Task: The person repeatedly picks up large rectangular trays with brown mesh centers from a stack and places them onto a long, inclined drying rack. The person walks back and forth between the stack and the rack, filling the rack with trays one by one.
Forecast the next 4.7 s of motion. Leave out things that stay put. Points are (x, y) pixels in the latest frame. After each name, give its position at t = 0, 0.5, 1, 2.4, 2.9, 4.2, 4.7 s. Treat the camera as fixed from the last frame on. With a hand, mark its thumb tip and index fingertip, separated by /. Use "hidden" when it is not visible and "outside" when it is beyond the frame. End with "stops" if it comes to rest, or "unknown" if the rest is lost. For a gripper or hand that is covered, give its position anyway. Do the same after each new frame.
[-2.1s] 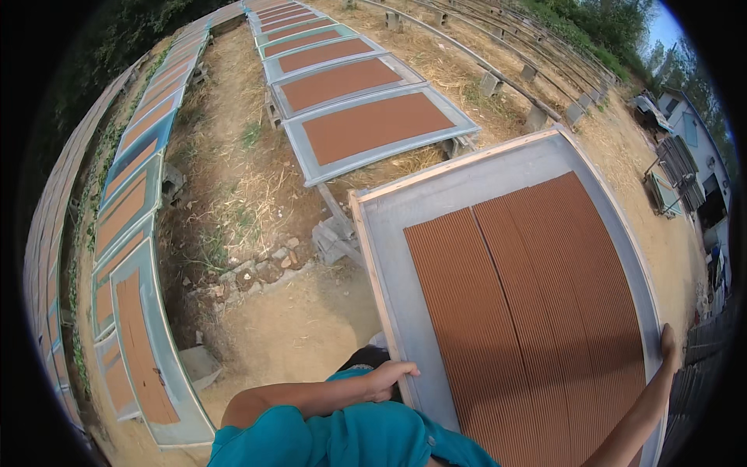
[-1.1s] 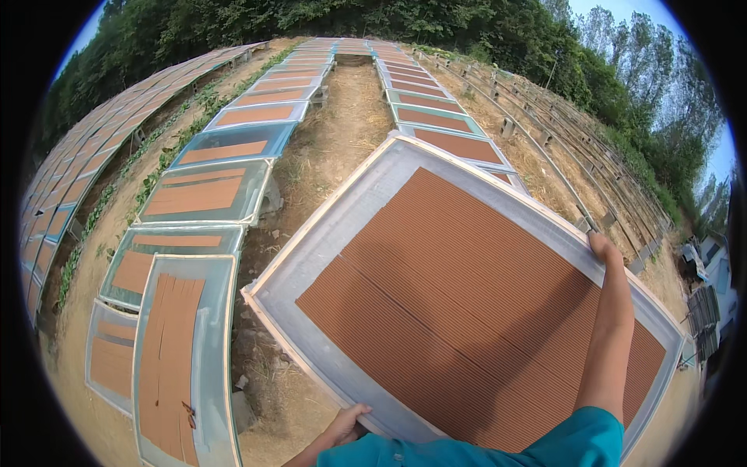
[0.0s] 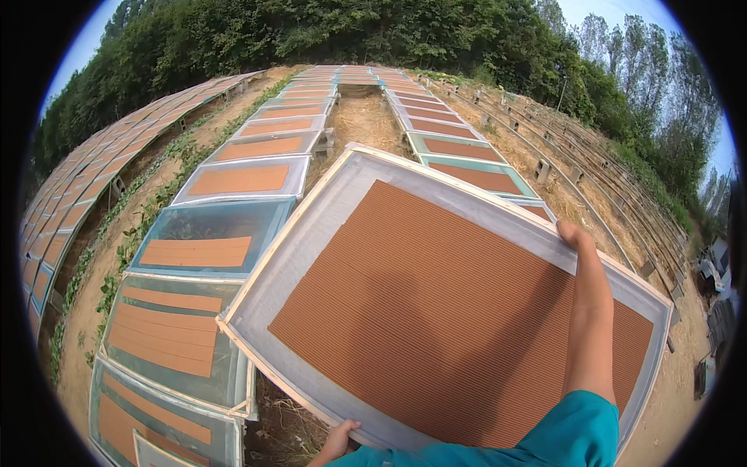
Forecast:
wood-framed gray mesh tray with brown sheet: (449, 315) (409, 188) (403, 136) (385, 88) (379, 82) (369, 70) (366, 70)
left hand: (357, 422)/(361, 416) (350, 257)/(354, 264) (362, 175)/(364, 181) (362, 100)/(364, 104) (361, 90)/(362, 93) (359, 76)/(360, 79) (354, 76)/(355, 79)
right hand: (559, 223)/(560, 229) (485, 138)/(490, 145) (456, 102)/(462, 107) (414, 73)/(418, 75) (405, 70)/(408, 72) (387, 60)/(389, 61) (376, 62)/(378, 64)

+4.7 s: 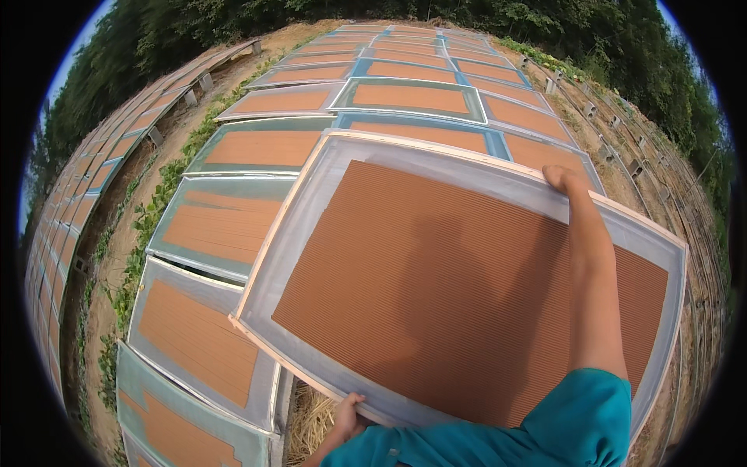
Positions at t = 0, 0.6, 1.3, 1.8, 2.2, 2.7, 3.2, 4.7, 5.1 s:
wood-framed gray mesh tray with brown sheet: (461, 290) (428, 253) (401, 239) (403, 236) (412, 244) (418, 249) (417, 334) (381, 401) (395, 404)
left hand: (360, 400)/(370, 393) (376, 339)/(380, 342) (362, 306)/(364, 307) (364, 307)/(366, 312) (369, 336)/(376, 337) (371, 344)/(377, 342) (372, 432)/(378, 427) outside outside
right hand: (540, 166)/(543, 172) (449, 171)/(452, 177) (428, 178)/(434, 185) (429, 174)/(435, 181) (435, 172)/(439, 181) (471, 141)/(475, 149) (464, 215)/(471, 223) (438, 289)/(449, 295) (504, 292)/(514, 298)

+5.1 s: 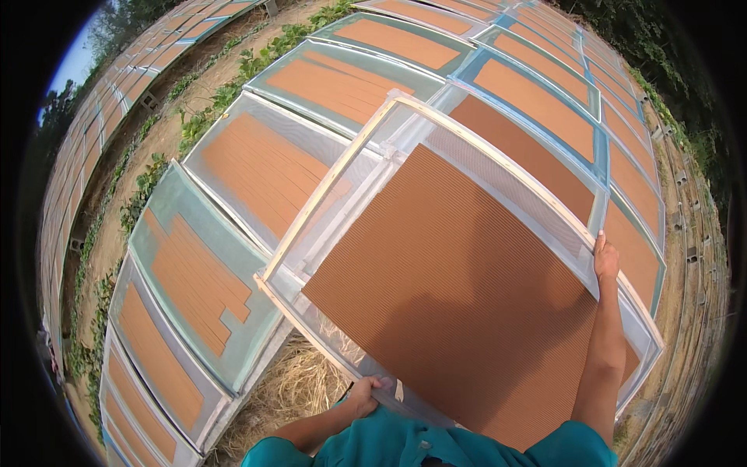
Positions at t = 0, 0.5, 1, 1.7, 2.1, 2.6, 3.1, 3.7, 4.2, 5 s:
wood-framed gray mesh tray with brown sheet: (461, 298) (431, 371) (384, 428) (377, 431) (382, 430) (369, 416) (343, 425) (343, 425) (343, 425) hidden
left hand: (379, 384)/(380, 380) (356, 435)/(357, 432) (300, 456)/(307, 455) (270, 451)/(276, 452) (274, 451)/(280, 450) (300, 437)/(305, 437) (266, 463)/(270, 460) outside outside outside
right hand: (600, 231)/(598, 247) (545, 310)/(556, 312) (467, 377)/(479, 374) (423, 372)/(435, 369) (428, 381)/(436, 376) outside outside outside outside outside

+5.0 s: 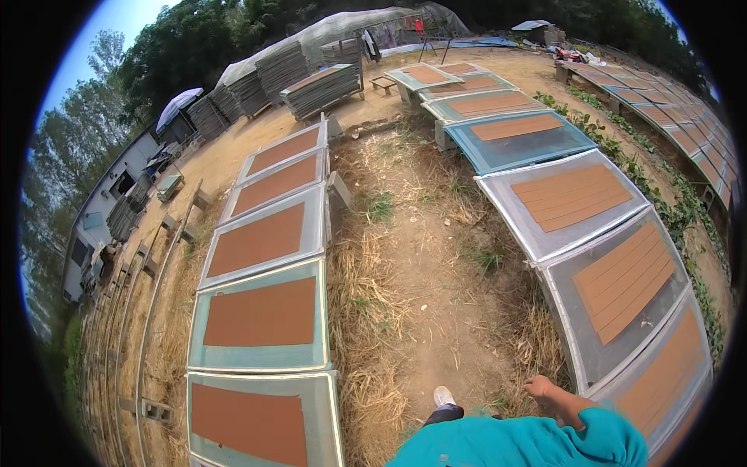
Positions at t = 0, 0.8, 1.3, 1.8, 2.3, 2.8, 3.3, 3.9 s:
left hand: outside (346, 287)/(348, 291) (360, 159)/(361, 160) (347, 154)/(348, 156) (350, 116)/(350, 118) (338, 111)/(338, 113) (336, 99)/(336, 101) (326, 90)/(326, 92)
right hand: (524, 387)/(525, 386) (447, 202)/(449, 207) (441, 171)/(444, 177) (408, 120)/(411, 123) (400, 111)/(403, 114) (389, 97)/(391, 100) (370, 82)/(372, 84) (360, 77)/(363, 79)

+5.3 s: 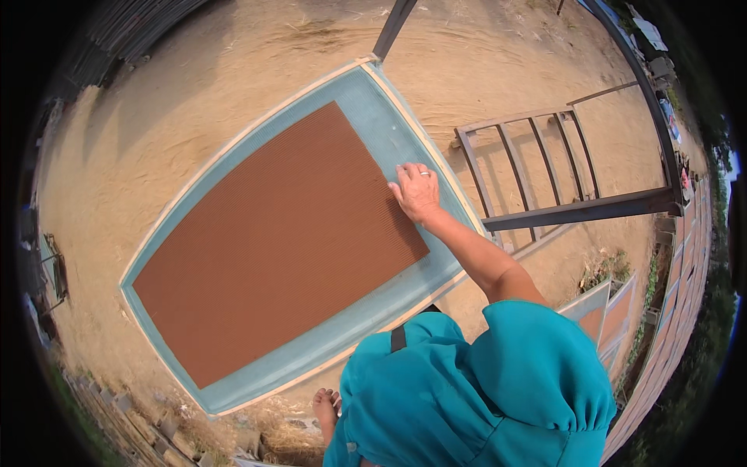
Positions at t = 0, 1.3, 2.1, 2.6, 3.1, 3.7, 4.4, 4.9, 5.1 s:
wood-framed teal mesh tray with brown sheet: (286, 245) (233, 276) (226, 276) (221, 290) (183, 319) (290, 460) outside outside outside
left hand: (327, 393)/(323, 389) (299, 379)/(304, 368) (299, 368)/(305, 356) (296, 384)/(299, 374) (300, 402)/(296, 387) (391, 431)/(383, 423) (502, 460)/(490, 454) outside outside
right hand: (395, 187)/(402, 167) (221, 144)/(242, 142) (207, 135)/(223, 129) (213, 133)/(230, 129) (80, 133)/(88, 118) (129, 447)/(120, 431) outside outside outside

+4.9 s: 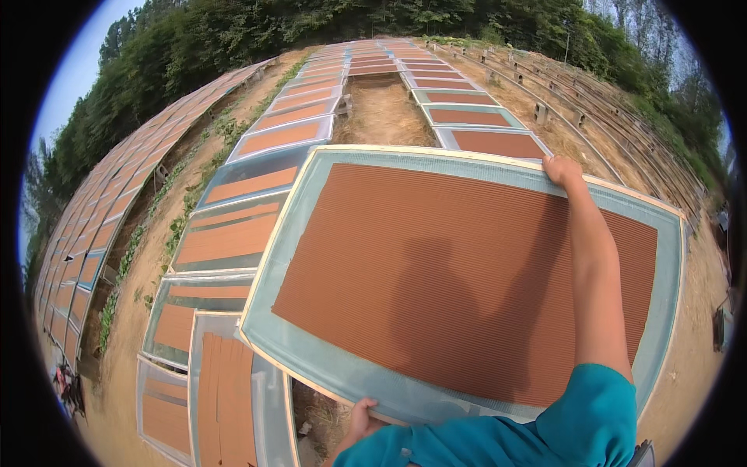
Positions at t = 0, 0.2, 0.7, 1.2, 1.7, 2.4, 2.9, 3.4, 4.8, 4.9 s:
wood-framed teal mesh tray with brown sheet: (461, 278) (434, 231) (416, 163) (407, 117) (395, 91) (384, 70) (384, 60) (375, 59) (373, 77) (372, 77)
left hand: (376, 402)/(388, 393) (364, 334)/(372, 331) (357, 223)/(361, 230) (366, 159)/(372, 167) (366, 116)/(370, 123) (365, 88)/(369, 93) (368, 74)/(370, 79) (363, 71)/(365, 75) (368, 78)/(368, 82) (367, 79)/(368, 82)
right hand: (550, 158)/(554, 166) (513, 134)/(519, 142) (477, 111)/(484, 117) (447, 78)/(453, 82) (432, 64)/(437, 67) (411, 49)/(415, 51) (406, 42)/(410, 44) (392, 43)/(396, 44) (382, 71)/(385, 74) (382, 71)/(385, 74)

